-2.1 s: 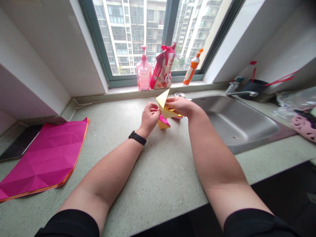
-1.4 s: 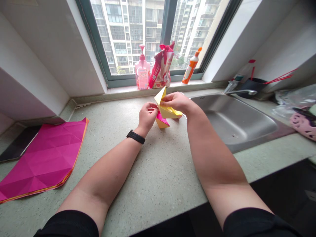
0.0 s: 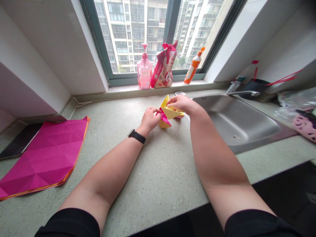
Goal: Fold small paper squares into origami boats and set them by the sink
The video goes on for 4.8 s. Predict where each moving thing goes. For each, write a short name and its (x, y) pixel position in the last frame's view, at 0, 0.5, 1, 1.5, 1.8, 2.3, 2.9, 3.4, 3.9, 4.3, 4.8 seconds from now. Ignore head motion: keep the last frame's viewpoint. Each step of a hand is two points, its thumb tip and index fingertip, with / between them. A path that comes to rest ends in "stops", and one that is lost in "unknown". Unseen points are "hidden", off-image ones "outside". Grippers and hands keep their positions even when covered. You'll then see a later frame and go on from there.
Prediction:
yellow paper boat: (169, 110) (168, 111) (167, 111) (164, 114) (163, 115) (161, 115) (157, 116) (157, 117) (157, 115) (158, 115) (159, 117)
left hand: (160, 114)/(162, 115) (160, 115)/(161, 114) (162, 116)/(163, 115) (156, 110)/(160, 115) (155, 112)/(158, 111) (154, 114)/(156, 112) (153, 114)/(153, 113) (153, 115)/(154, 114) (151, 113)/(152, 112) (152, 114)/(152, 110) (154, 116)/(157, 115)
right hand: (167, 110)/(167, 107) (165, 112)/(166, 109) (166, 112)/(165, 110) (166, 115)/(164, 114) (163, 118)/(161, 118) (162, 113)/(163, 112) (155, 110)/(157, 110) (159, 109)/(162, 109) (158, 113)/(162, 115) (160, 114)/(162, 116) (158, 115)/(159, 114)

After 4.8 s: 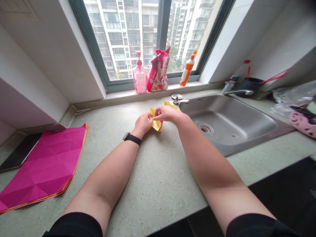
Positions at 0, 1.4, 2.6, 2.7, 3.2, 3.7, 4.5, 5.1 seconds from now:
yellow paper boat: (156, 121) (170, 110) (131, 143) (131, 144) (131, 144) (130, 146) (132, 149) (129, 150)
pink and yellow-orange paper boat: (159, 126) (160, 121) (120, 153) (120, 153) (120, 154) (124, 160) (135, 162) (134, 163)
left hand: (151, 120)/(154, 118) (155, 121)/(155, 121) (116, 143)/(112, 154) (116, 143)/(113, 154) (116, 144)/(112, 155) (122, 144)/(117, 156) (126, 145)/(124, 156) (123, 153)/(119, 159)
right hand: (155, 119)/(156, 118) (172, 107)/(175, 112) (131, 140)/(140, 142) (131, 140)/(140, 143) (131, 140)/(140, 143) (130, 142)/(138, 146) (133, 146)/(140, 150) (134, 142)/(139, 148)

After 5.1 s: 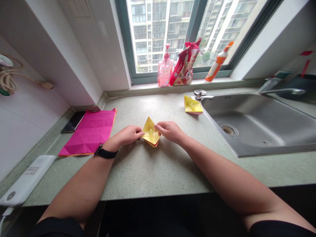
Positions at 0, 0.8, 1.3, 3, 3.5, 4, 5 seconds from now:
yellow paper boat: (151, 132) (156, 124) (171, 106) (181, 106) stops
pink and yellow-orange paper boat: (154, 144) (159, 136) (172, 114) (182, 113) stops
left hand: (145, 135)/(141, 139) (155, 124)/(150, 129) (167, 111)/(164, 113) unknown
right hand: (154, 127)/(158, 133) (162, 123)/(164, 126) (199, 101)/(194, 98) (203, 102)/(199, 97) (140, 144)/(134, 140) (115, 152)/(106, 148) (113, 158)/(105, 153)

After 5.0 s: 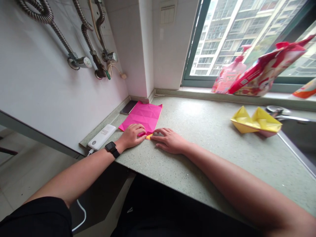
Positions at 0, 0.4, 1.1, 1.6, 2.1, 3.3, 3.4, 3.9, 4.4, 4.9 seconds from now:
creased pink paper square: (143, 118) (142, 116) (170, 118) (195, 132) (192, 133) stops
left hand: (145, 136)/(146, 135) (142, 130)/(143, 130) (187, 134)/(187, 137) (214, 171)/(220, 168) (206, 183)/(222, 175) (202, 178)/(218, 169) (201, 178)/(219, 169) (201, 176)/(220, 169) (196, 169)/(213, 160) (172, 155)/(179, 146)
right hand: (155, 147)/(149, 140) (157, 142)/(151, 134) (214, 128)/(207, 125) (208, 141)/(203, 136) (201, 141)/(191, 138) (191, 117)/(187, 111) (187, 129)/(181, 125) (191, 121)/(193, 114) (204, 130)/(202, 124) (201, 136)/(199, 130)

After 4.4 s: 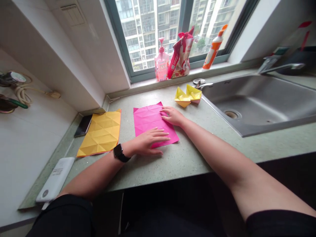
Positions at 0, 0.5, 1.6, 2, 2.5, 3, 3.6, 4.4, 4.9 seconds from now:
creased pink paper square: (152, 123) (152, 123) (145, 117) (149, 125) (149, 128) (149, 129) (153, 124) stops
left hand: (162, 155)/(171, 141) (141, 155)/(143, 144) (127, 127)/(125, 128) (132, 130)/(133, 128) (132, 132)/(126, 118) (135, 132)/(136, 122) (153, 132)/(150, 121) (149, 132)/(149, 125) (150, 133)/(149, 126)
right hand: (161, 117)/(158, 113) (161, 123)/(158, 119) (167, 119)/(157, 123) (161, 118)/(159, 120) (163, 124)/(160, 120) (164, 124)/(159, 111) (165, 119)/(160, 113) (157, 138)/(153, 138) (167, 134)/(170, 138)

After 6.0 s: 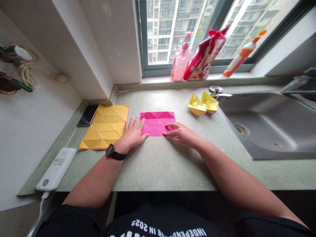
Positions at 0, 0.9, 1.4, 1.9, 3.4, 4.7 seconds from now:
creased pink paper square: (158, 124) (158, 122) (158, 124) (159, 124) (154, 120) (162, 131)
left hand: (148, 134)/(144, 119) (156, 141)/(160, 138) (149, 138)/(148, 141) (153, 134)/(152, 135) (156, 130)/(155, 133) (151, 133)/(155, 134)
right hand: (167, 137)/(162, 135) (165, 141)/(160, 139) (172, 138)/(170, 138) (181, 127)/(174, 123) (177, 130)/(168, 124) (173, 130)/(168, 132)

